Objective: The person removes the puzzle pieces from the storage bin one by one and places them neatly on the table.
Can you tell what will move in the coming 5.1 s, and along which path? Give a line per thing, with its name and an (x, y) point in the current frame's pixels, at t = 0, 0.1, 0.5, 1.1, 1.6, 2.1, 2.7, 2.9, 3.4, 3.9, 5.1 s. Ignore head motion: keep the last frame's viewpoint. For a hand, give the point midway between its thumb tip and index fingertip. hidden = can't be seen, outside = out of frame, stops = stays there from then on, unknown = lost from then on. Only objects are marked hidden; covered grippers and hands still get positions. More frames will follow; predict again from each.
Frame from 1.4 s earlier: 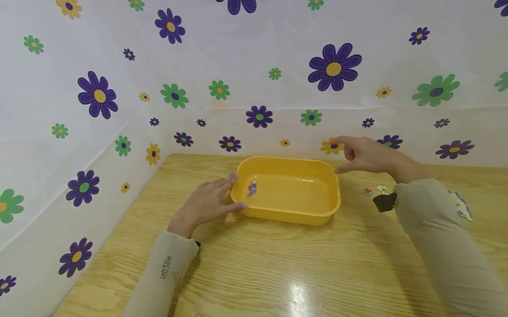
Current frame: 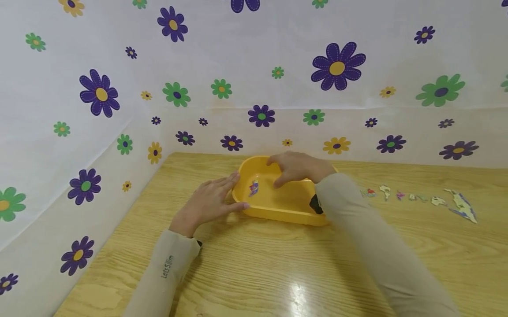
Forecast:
purple puzzle piece: (254, 188) (254, 188) (254, 188) (254, 188) (253, 191) (252, 192) (253, 194) (253, 193) (257, 188) (269, 173) (299, 160)
right hand: (271, 175) (268, 176) (260, 182) (258, 187) (258, 188) (257, 189) (261, 188) (263, 188) (268, 186) (280, 176) (307, 165)

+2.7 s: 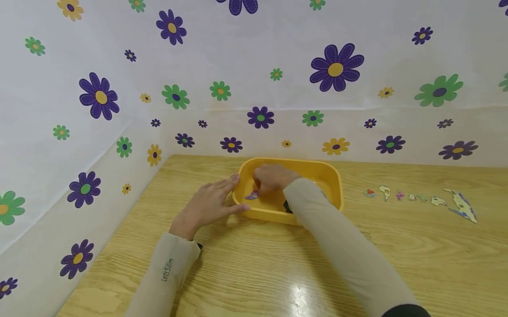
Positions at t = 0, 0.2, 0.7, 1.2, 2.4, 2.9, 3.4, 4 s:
purple puzzle piece: (252, 195) (253, 195) (257, 190) (269, 175) (299, 161) (320, 161) (339, 163) (369, 165)
right hand: (261, 190) (263, 190) (268, 188) (279, 177) (307, 166) (327, 168) (347, 171) (373, 174)

